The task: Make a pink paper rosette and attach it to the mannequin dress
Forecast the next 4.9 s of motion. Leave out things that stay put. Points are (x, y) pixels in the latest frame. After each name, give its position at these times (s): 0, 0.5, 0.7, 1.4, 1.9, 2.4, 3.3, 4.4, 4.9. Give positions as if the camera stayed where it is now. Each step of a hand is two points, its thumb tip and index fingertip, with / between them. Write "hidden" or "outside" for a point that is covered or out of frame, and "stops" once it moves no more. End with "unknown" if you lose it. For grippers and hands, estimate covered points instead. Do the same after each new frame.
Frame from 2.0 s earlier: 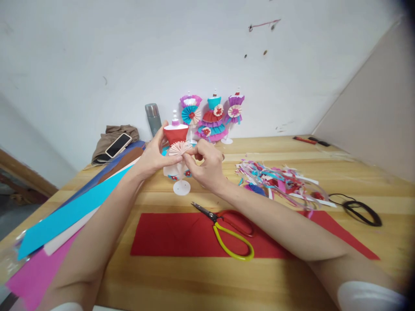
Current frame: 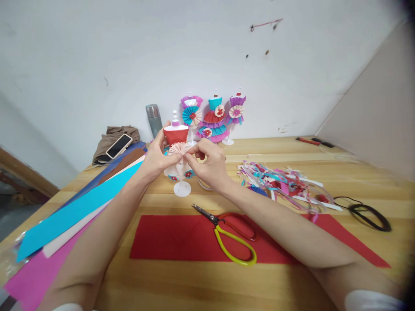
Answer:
right hand: (188, 153)/(191, 160) (188, 154)/(191, 162) (188, 153)/(191, 161) (187, 152)/(193, 155) (188, 152)/(193, 156) (189, 151)/(194, 157) (190, 155)/(185, 161) (194, 152)/(192, 157) (188, 153)/(183, 159)

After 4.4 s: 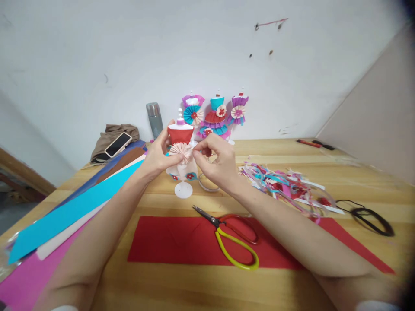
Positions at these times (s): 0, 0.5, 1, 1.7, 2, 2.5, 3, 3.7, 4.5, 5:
left hand: (188, 157)/(181, 121) (187, 158)/(173, 116) unknown
right hand: (196, 152)/(194, 158) (190, 153)/(184, 159) (191, 153)/(185, 158) (205, 143)/(198, 146) (207, 139)/(202, 140) (190, 102)/(190, 107) (189, 134)/(188, 127) (185, 133)/(189, 128) (188, 130)/(187, 128) (187, 126)/(186, 125)

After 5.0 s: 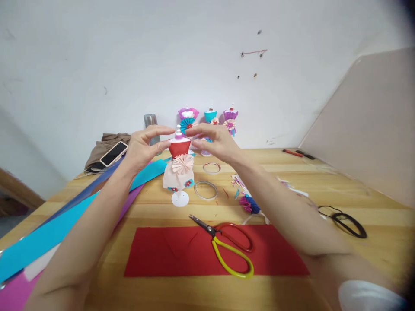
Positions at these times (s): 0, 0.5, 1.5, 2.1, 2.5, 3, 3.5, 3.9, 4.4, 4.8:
mini mannequin in red and cream dress: (180, 168) (180, 167) (183, 158) stops
right hand: (186, 141)/(184, 139) (182, 132)/(194, 149) (187, 139)/(192, 136) (181, 133)/(189, 130) (195, 132)/(190, 130) (192, 135)/(184, 135) (187, 130)/(187, 136) stops

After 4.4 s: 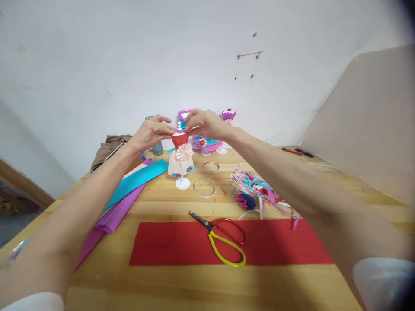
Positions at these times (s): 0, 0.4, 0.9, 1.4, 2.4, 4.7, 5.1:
left hand: (175, 136)/(176, 136) (175, 140)/(177, 135) (179, 136)/(176, 136) (163, 146)/(161, 144) (135, 167)/(133, 165) unknown
right hand: (185, 133)/(183, 135) (187, 134)/(183, 136) (183, 133)/(184, 137) (186, 132)/(184, 135) (204, 160)/(201, 162) (213, 166)/(205, 166) (209, 167)/(202, 169)

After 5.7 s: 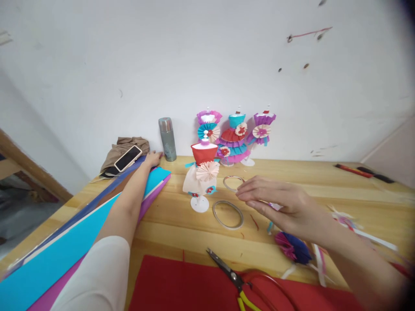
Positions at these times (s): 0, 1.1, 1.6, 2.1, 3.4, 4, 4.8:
small bright pink flower piece: hidden hidden (156, 139) (226, 216) (236, 238) (233, 307) (230, 262)
right hand: (247, 201)/(237, 203) (250, 200)/(240, 202) (257, 203)/(246, 202) (240, 224)/(229, 212) (244, 249)/(232, 234) (239, 236)/(233, 234) (245, 245)/(241, 243)

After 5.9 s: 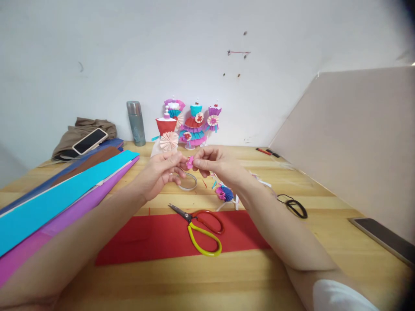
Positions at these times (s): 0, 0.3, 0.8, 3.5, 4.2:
small bright pink flower piece: (190, 162) (189, 163) (185, 162) (165, 196) (165, 196)
left hand: (188, 153)/(188, 164) (194, 162)/(184, 160) (189, 164)/(182, 159) (154, 173)/(151, 179) (162, 190)/(161, 194)
right hand: (187, 165)/(195, 165) (185, 167)/(193, 167) (193, 163)/(193, 161) (198, 165)/(200, 166) (199, 170)/(194, 172)

